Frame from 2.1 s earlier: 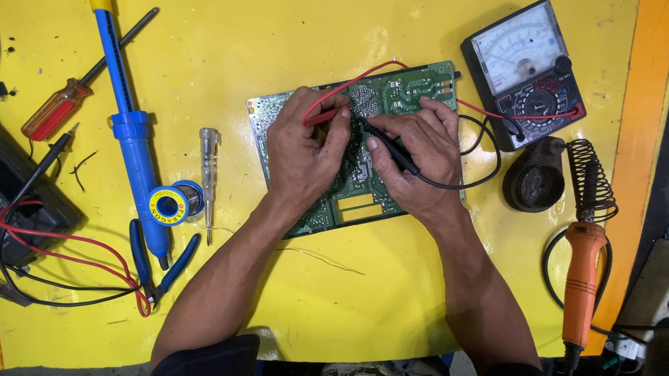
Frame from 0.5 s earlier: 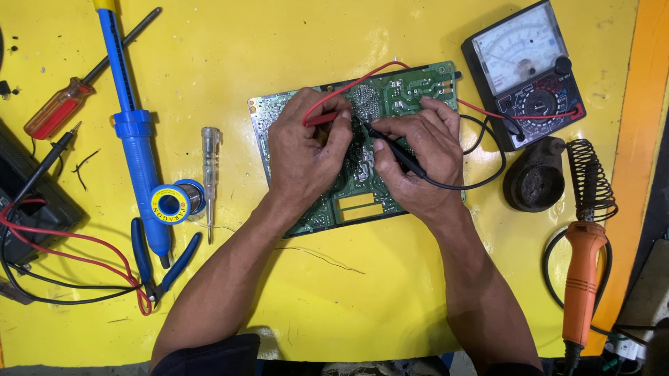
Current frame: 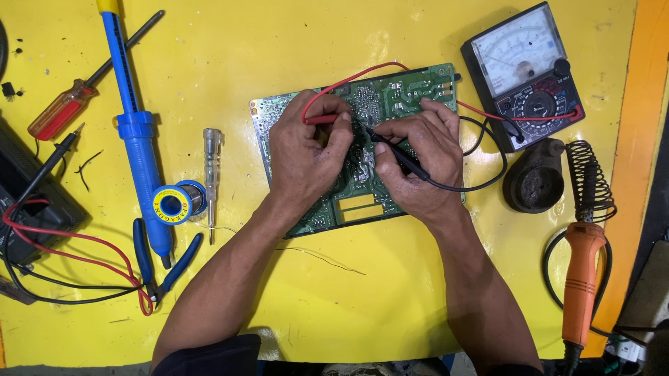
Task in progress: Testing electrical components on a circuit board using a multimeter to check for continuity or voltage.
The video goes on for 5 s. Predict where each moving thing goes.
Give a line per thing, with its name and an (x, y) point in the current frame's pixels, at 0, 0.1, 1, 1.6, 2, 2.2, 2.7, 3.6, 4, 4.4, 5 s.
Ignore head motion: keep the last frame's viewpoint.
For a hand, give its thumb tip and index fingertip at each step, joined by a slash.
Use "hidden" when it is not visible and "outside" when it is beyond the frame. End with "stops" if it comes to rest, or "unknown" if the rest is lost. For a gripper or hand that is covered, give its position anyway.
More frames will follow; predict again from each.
right hand: (377, 142)/(376, 133) (378, 140)/(377, 130) (379, 132)/(380, 119) (377, 133)/(380, 120) stops

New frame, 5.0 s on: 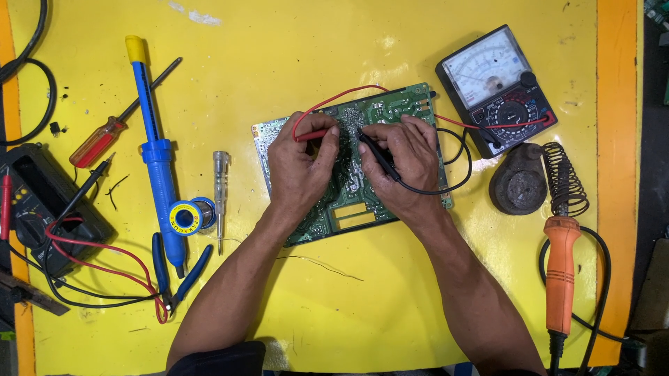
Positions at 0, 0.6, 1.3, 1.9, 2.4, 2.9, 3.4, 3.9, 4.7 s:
black multimeter probe: (378, 156) (377, 155) (379, 155) (379, 155) (380, 155) (380, 155) (381, 156) (392, 160) (393, 161)
right hand: (359, 141)/(363, 130) (359, 143)/(363, 133) (359, 143)/(363, 131) (359, 143)/(363, 131) (360, 144)/(362, 134) (361, 142)/(364, 131) (363, 143)/(366, 135) (367, 150)/(366, 144) (369, 150)/(369, 144)

